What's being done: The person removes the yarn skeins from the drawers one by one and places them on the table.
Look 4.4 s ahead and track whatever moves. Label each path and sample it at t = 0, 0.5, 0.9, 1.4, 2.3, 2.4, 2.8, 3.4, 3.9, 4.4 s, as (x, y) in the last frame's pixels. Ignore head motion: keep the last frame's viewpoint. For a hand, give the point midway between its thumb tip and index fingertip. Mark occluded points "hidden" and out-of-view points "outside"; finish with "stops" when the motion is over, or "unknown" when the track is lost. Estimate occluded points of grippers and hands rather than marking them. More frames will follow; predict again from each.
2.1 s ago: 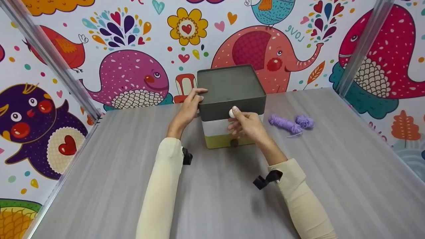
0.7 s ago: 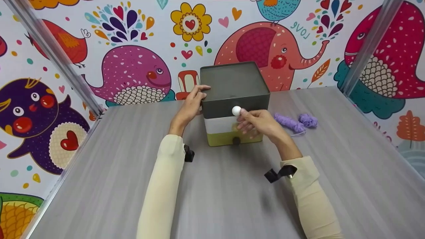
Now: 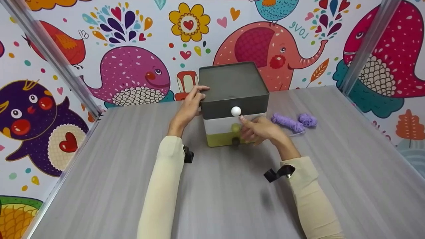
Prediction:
white drawer with green knob: (234, 125) (234, 125) (234, 125) (235, 125) (235, 127) (235, 127) (235, 129) (237, 132) (238, 136) (238, 140)
right hand: (240, 129) (236, 129) (233, 130) (230, 132) (231, 135) (231, 135) (232, 138) (233, 145) (235, 153) (235, 162)

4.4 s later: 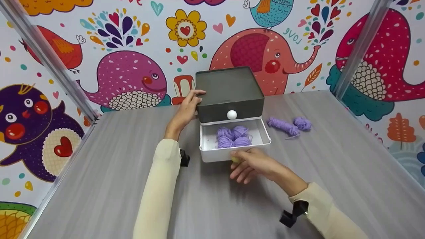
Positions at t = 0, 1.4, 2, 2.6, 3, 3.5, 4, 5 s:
plump purple yarn skein: (234, 142) (234, 142) (234, 142) (234, 142) (234, 142) (238, 153) (239, 152) (246, 145)
right hand: (231, 165) (235, 177) (248, 171) (246, 149) (241, 152) (239, 154) (239, 157) (245, 146)

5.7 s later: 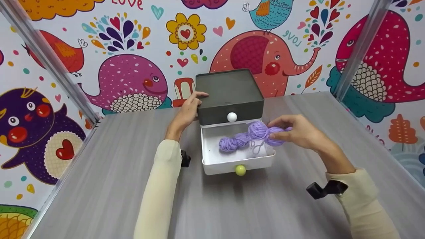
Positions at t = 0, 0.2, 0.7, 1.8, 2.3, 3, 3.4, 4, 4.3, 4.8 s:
plump purple yarn skein: (267, 133) (277, 130) (296, 120) (318, 121) (321, 120) stops
right hand: (268, 135) (277, 131) (298, 122) (320, 124) unknown

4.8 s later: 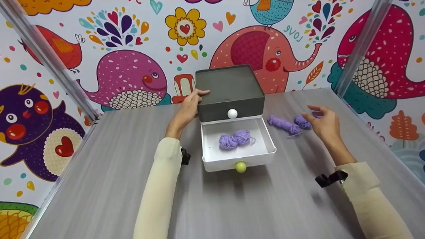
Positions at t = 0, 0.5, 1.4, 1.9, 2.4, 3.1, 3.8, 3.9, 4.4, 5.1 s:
slimmer purple yarn skein: (234, 139) (234, 139) (234, 139) (234, 139) (234, 139) (234, 140) (233, 141) (233, 141) (235, 136) (247, 124)
right hand: (306, 112) (290, 113) (257, 128) (245, 135) (240, 138) (237, 143) (238, 144) (238, 144) (237, 138) (251, 127)

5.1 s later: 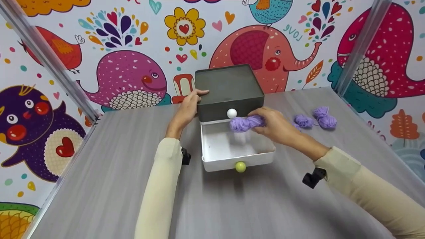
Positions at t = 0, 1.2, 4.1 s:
slimmer purple yarn skein: (247, 123) (298, 103) (342, 120)
right hand: (251, 127) (299, 109) (352, 120)

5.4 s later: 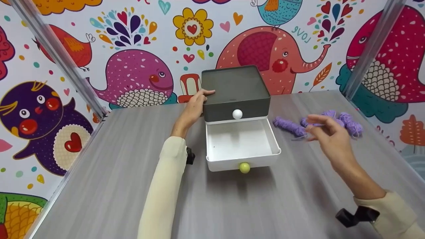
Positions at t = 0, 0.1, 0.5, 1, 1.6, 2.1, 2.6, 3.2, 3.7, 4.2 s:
white drawer with green knob: (242, 147) (242, 147) (242, 147) (242, 147) (242, 147) (242, 147) (241, 147) (241, 144) (240, 140) (238, 137)
right hand: (308, 124) (299, 130) (283, 147) (265, 167) (245, 176) (240, 174) (239, 174) (237, 170) (237, 161) (234, 155)

